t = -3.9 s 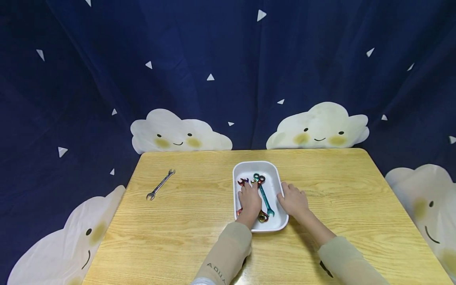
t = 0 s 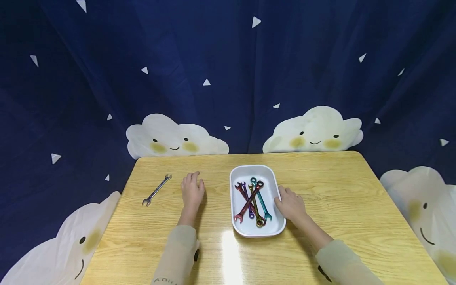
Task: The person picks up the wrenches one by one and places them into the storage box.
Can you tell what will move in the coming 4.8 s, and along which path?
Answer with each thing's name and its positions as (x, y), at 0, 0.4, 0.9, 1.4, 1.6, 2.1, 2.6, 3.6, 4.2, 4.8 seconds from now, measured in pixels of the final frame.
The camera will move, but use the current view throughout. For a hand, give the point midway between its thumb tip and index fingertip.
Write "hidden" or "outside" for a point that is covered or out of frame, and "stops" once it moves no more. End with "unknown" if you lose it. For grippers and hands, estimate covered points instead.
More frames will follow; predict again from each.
left hand: (203, 176) (194, 177) (182, 179) (174, 180) (172, 179) (168, 182) (166, 183) (166, 188) stops

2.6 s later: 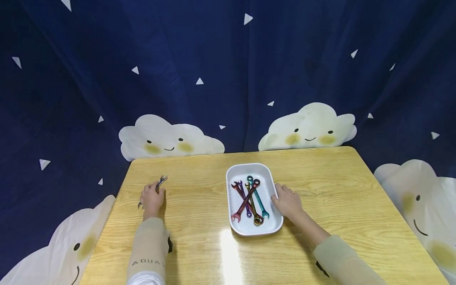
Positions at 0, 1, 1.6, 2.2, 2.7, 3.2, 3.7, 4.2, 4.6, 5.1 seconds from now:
silver open-ended wrench: (152, 192) (154, 194) (156, 197) (157, 198) (158, 200) (160, 201) (162, 202) (168, 200) (177, 196) (184, 193)
left hand: (162, 184) (162, 189) (164, 191) (164, 190) (164, 191) (165, 191) (166, 191) (173, 189) (182, 185) (189, 182)

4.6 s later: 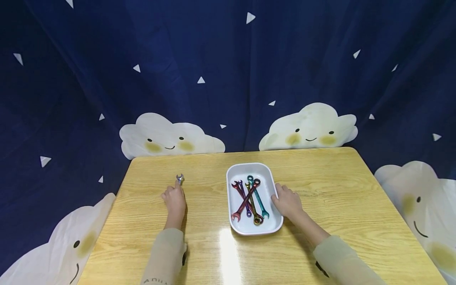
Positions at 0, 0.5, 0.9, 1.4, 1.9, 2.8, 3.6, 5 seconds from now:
silver open-ended wrench: (177, 195) (184, 192) (189, 190) (197, 186) (206, 186) (220, 188) (232, 190) (249, 197)
left hand: (182, 183) (190, 181) (194, 179) (203, 175) (213, 176) (229, 178) (241, 180) (257, 188)

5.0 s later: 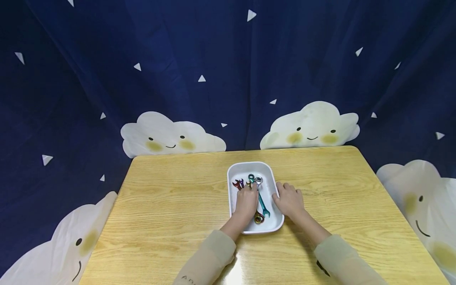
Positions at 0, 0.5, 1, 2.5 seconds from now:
silver open-ended wrench: (249, 196) (253, 199) (254, 201) (254, 205)

